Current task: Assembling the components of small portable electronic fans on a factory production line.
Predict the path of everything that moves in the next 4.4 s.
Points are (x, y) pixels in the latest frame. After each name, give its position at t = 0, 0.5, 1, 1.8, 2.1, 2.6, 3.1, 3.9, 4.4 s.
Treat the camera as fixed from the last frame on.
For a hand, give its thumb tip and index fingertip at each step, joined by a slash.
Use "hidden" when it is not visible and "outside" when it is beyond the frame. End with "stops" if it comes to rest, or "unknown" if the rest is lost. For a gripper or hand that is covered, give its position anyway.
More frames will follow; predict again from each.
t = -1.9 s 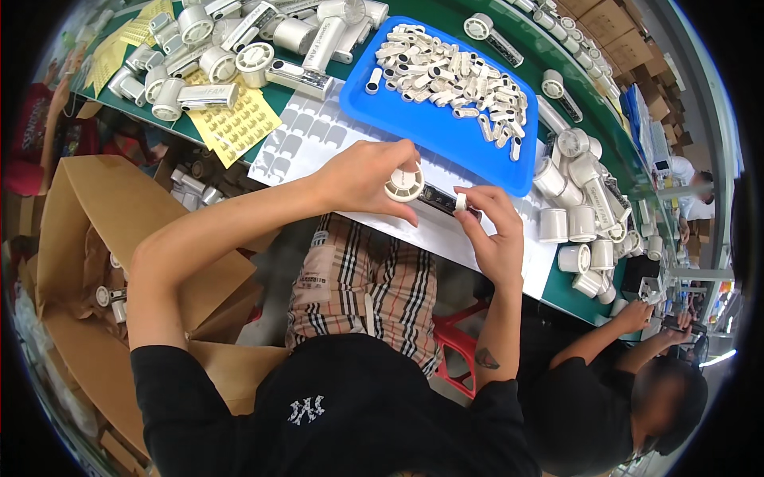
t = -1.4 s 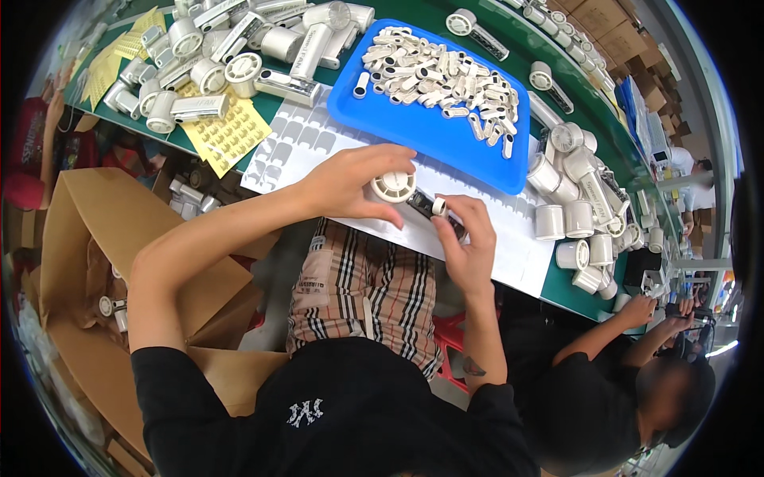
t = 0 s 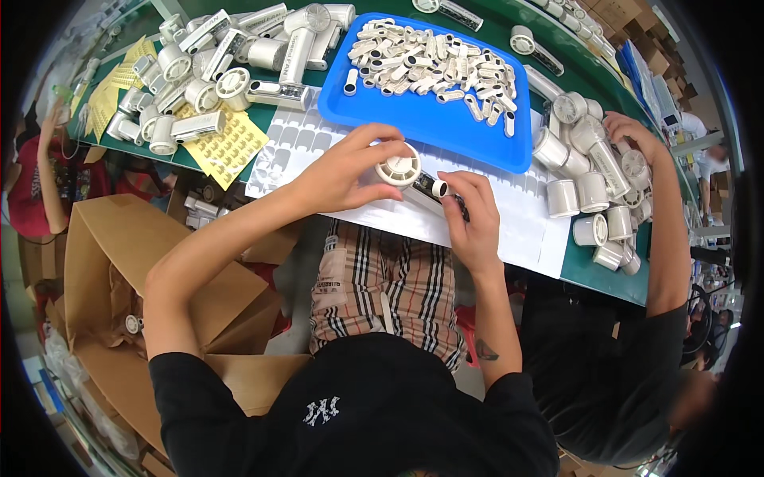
white handheld fan: (420, 181) (426, 179) (430, 179) (431, 189) (431, 190) (433, 188) (427, 193) (428, 196) (386, 80)
small white button panel: (441, 188) (446, 186) (449, 184) (440, 187) (438, 188) (436, 188) (427, 205) (426, 207) (394, 79)
left hand: (393, 200)/(408, 154) (401, 201)/(406, 149) (409, 199)/(409, 149) (419, 203)/(430, 173) (418, 201)/(426, 176) (416, 193)/(425, 179) (413, 210)/(419, 181) (418, 213)/(435, 180) (384, 94)/(382, 51)
right hand: (446, 197)/(442, 175) (451, 194)/(449, 173) (453, 193)/(453, 171) (445, 200)/(444, 182) (448, 201)/(443, 183) (448, 199)/(445, 174) (432, 217)/(432, 174) (429, 213)/(432, 181) (472, 201)/(481, 164)

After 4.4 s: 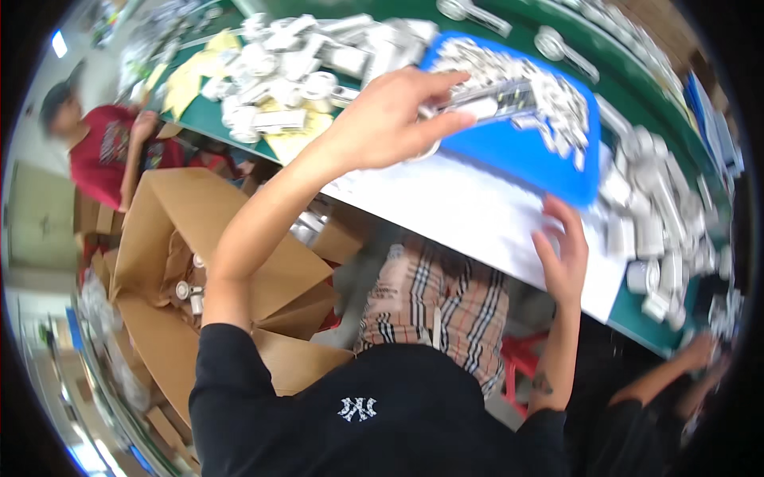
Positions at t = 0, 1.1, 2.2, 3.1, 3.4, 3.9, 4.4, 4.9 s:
white handheld fan: (468, 110) (327, 10) outside (503, 196) (492, 197) stops
small white button panel: (475, 110) (304, 6) hidden hidden hidden hidden hidden hidden
gray sticker: hidden (364, 188) (130, 174) (500, 197) (490, 200) (483, 201) stops
left hand: (466, 124)/(466, 81) outside outside (481, 223)/(482, 195) (487, 223)/(480, 196) stops
right hand: (536, 236)/(549, 201) (363, 201)/(365, 188) (172, 216)/(131, 193) (507, 201)/(548, 151) (497, 203)/(541, 155) (489, 206)/(537, 155) (491, 206)/(533, 158) (492, 206)/(532, 159)

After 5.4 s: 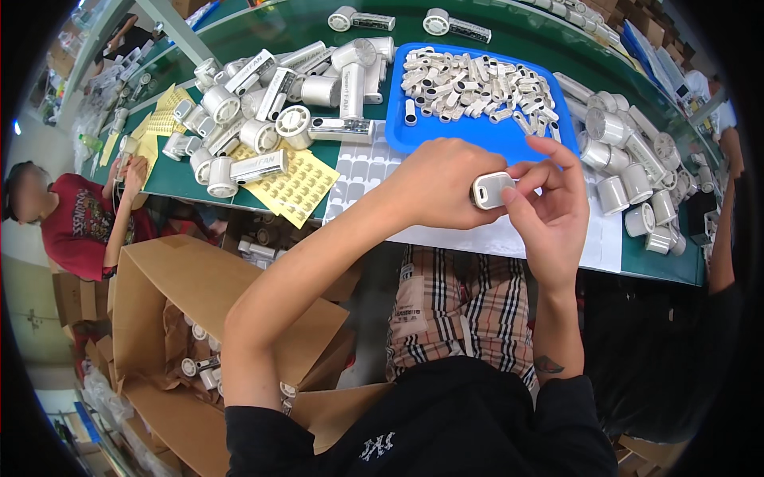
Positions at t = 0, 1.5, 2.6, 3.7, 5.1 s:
white handheld fan: (491, 191) (469, 160) (177, 177) stops
white handheld fan: (361, 20) (361, 20) (361, 20) (352, 11) (533, 209)
white handheld fan: (455, 25) (455, 25) (455, 25) (455, 25) (572, 176)
gray sticker: (495, 190) (481, 161) hidden hidden hidden
left hand: (500, 210)/(487, 189) (485, 204)/(483, 167) (164, 148)/(162, 178) (289, 40)/(296, 27) (531, 203)/(568, 161)
right hand: (506, 193)/(529, 139) (522, 197)/(509, 171) (517, 228)/(511, 223) (506, 258)/(502, 249) (540, 176)/(486, 164)

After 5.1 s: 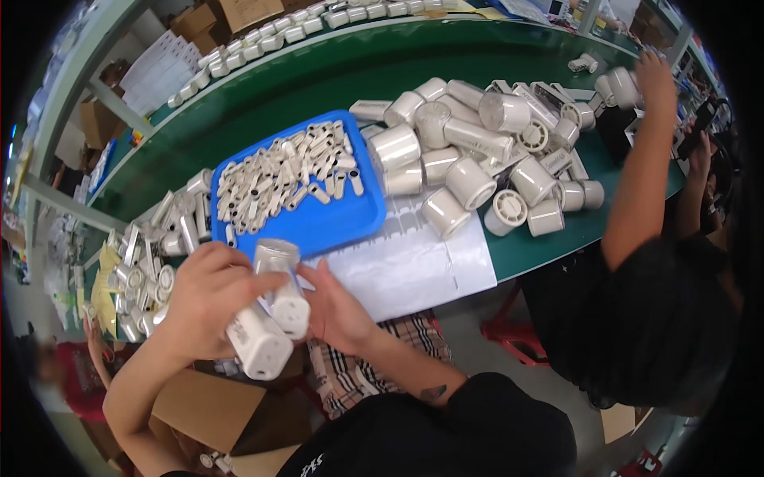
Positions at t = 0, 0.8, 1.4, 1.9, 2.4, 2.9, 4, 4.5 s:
white handheld fan: (251, 334) (312, 327) (285, 311) (272, 309) (261, 307) (234, 328) (259, 314) (249, 310)
white handheld fan: (282, 286) (471, 261) hidden hidden hidden (468, 257) stops
small white button panel: hidden hidden hidden (345, 165) (278, 254) (256, 304) (271, 303) (259, 299)
left hand: (267, 319)/(274, 274) (320, 344)/(315, 309) (289, 326)/(284, 297) (280, 312)/(278, 290) (285, 309)/(263, 281) (252, 323)/(239, 301) (272, 320)/(256, 301) (263, 315)/(253, 298)
right hand: (320, 258)/(280, 265) (488, 282)/(473, 241) (341, 235)/(330, 206) (348, 172)/(334, 161) (291, 258)/(265, 239) (271, 311)/(242, 290) (283, 307)/(268, 296) (270, 299)/(269, 296)

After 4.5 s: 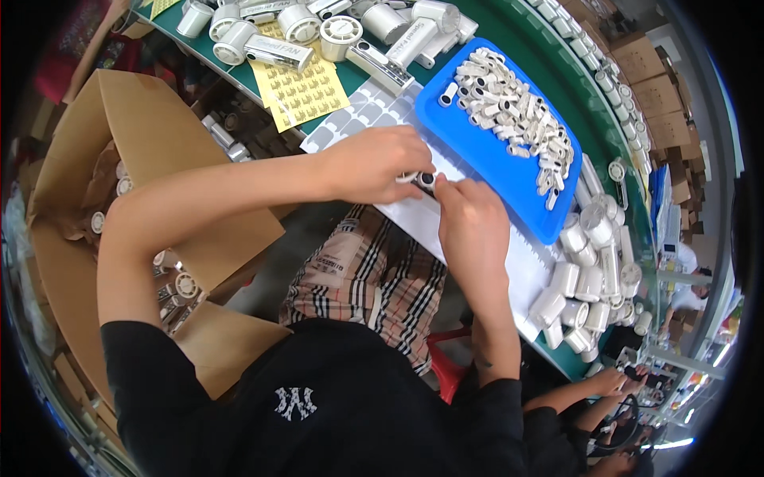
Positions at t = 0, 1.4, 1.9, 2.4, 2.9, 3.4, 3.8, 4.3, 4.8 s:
white handheld fan: (424, 182) (440, 174) outside (273, 4) (381, 151) (415, 190) (420, 191) stops
small white button panel: (430, 180) (431, 183) (300, 1) hidden hidden hidden hidden hidden hidden
gray sticker: hidden hidden (349, 137) (348, 134) (441, 183) (445, 195) (433, 193) stops
left hand: (414, 196)/(426, 173) (413, 177)/(439, 147) (325, 15)/outside (314, 9)/outside (384, 167)/(412, 140) (406, 198)/(436, 166) (408, 196)/(434, 170) stops
right hand: (446, 196)/(442, 190) (453, 202)/(467, 177) (348, 148)/(353, 137) (349, 148)/(355, 137) (448, 190)/(468, 174) (448, 202)/(490, 157) (438, 199)/(482, 154) stops

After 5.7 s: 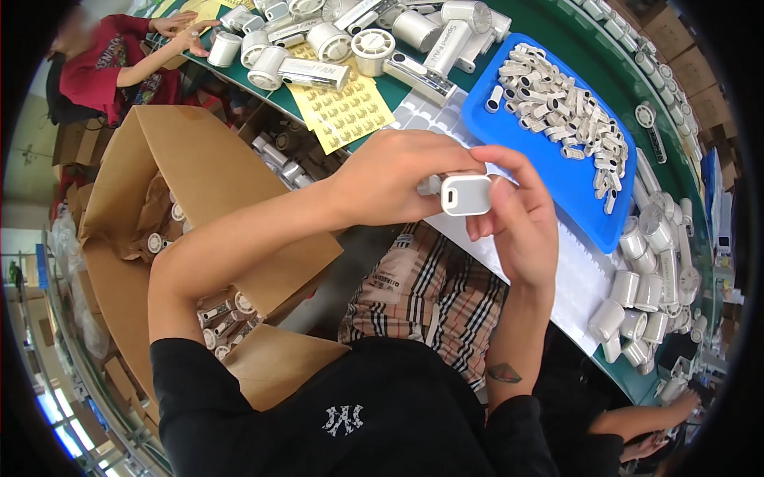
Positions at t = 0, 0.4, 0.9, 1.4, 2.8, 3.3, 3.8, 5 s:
white handheld fan: (460, 193) (465, 182) outside (198, 62) hidden hidden (196, 38) (196, 38)
white handheld fan: (651, 130) (651, 130) (651, 130) (651, 130) (631, 107) (600, 45) (554, 129) (537, 173)
gray sticker: (472, 196) (477, 184) outside hidden hidden hidden hidden hidden
left hand: (449, 197)/(476, 172) (454, 196)/(483, 161) outside (196, 70)/(205, 47) (182, 79)/(188, 75) (191, 11)/(192, 6) (496, 126)/(525, 61) (469, 161)/(499, 100)
right hand: (484, 180)/(471, 152) (510, 163)/(483, 153) (507, 211)/(499, 204) (494, 224)/(490, 216) (628, 122)/(630, 119) (598, 43)/(611, 69) (550, 132)/(549, 151) (532, 182)/(517, 183)

